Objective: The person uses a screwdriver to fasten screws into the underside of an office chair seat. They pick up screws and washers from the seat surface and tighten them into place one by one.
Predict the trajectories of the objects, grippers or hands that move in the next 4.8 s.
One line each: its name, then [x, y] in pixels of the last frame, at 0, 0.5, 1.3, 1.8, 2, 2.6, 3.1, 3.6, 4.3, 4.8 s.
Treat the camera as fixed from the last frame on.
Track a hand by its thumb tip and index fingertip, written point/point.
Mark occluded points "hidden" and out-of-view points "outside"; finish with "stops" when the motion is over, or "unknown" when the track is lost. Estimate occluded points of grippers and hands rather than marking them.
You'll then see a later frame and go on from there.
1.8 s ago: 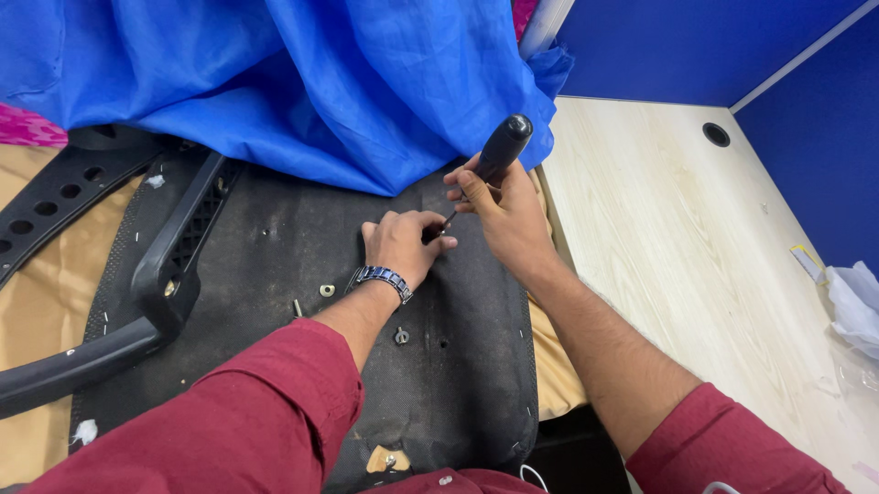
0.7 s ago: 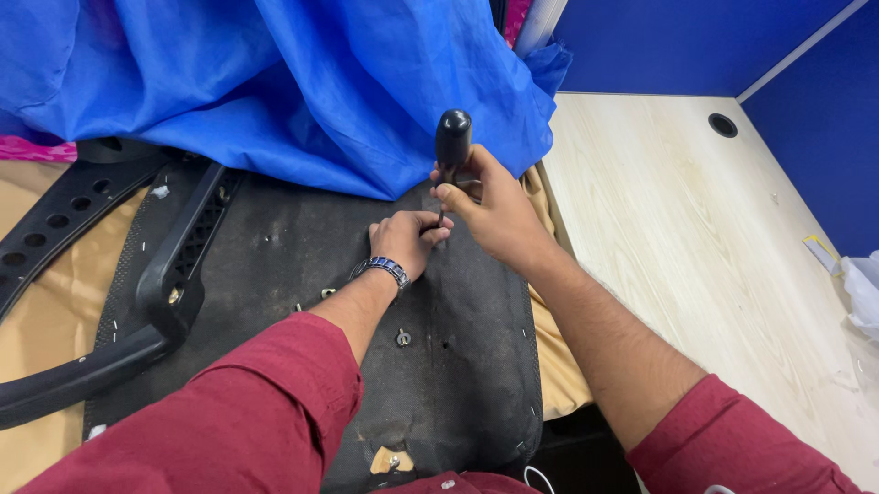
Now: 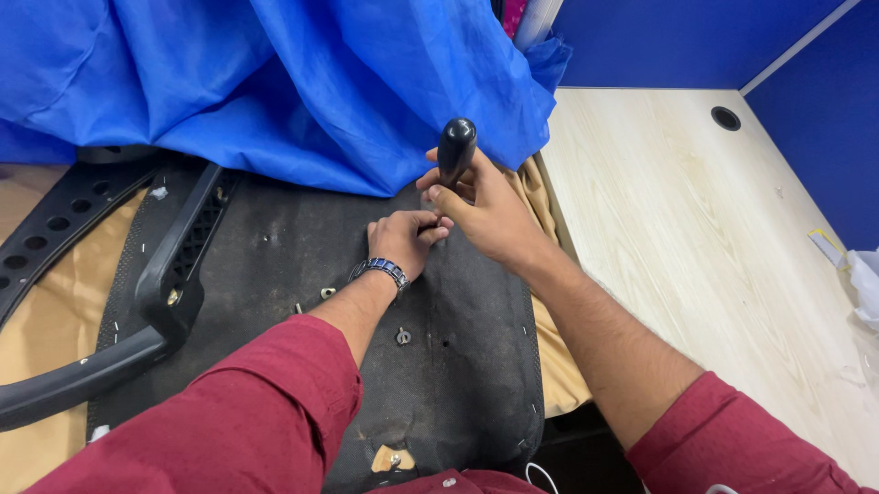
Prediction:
black-handled screwdriver: [452, 163] [454, 150] [471, 156] [454, 155] [454, 154] [466, 153] [439, 161] [447, 161] [451, 170] [454, 166]
right hand: [431, 190]/[432, 159] [436, 183]/[440, 160] [439, 185]/[443, 177] [432, 187]/[438, 163] [433, 188]/[441, 163] [439, 183]/[436, 158] [422, 193]/[432, 171] [426, 192]/[438, 162] [427, 196]/[435, 174] [429, 198]/[428, 181]

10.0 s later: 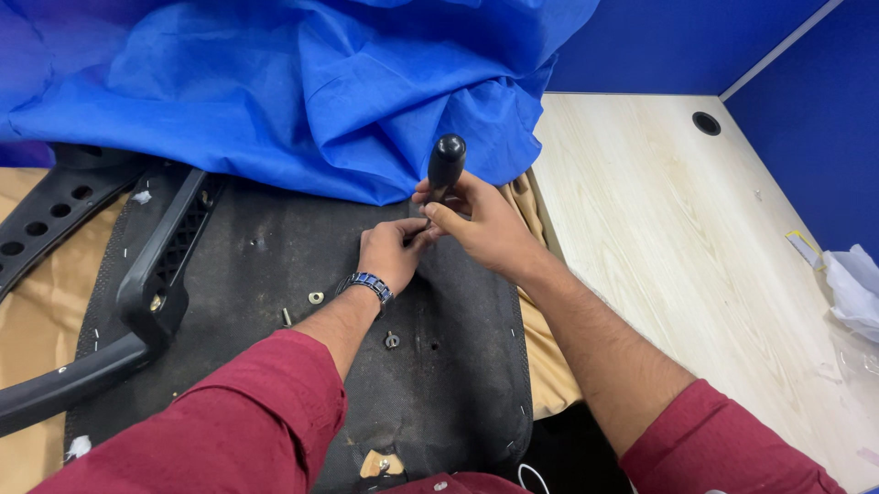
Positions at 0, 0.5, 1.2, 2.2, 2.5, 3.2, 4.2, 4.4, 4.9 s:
black-handled screwdriver: [444, 174] [450, 182] [445, 182] [462, 179] [463, 176] [443, 178] [452, 177] [455, 185] [452, 185]

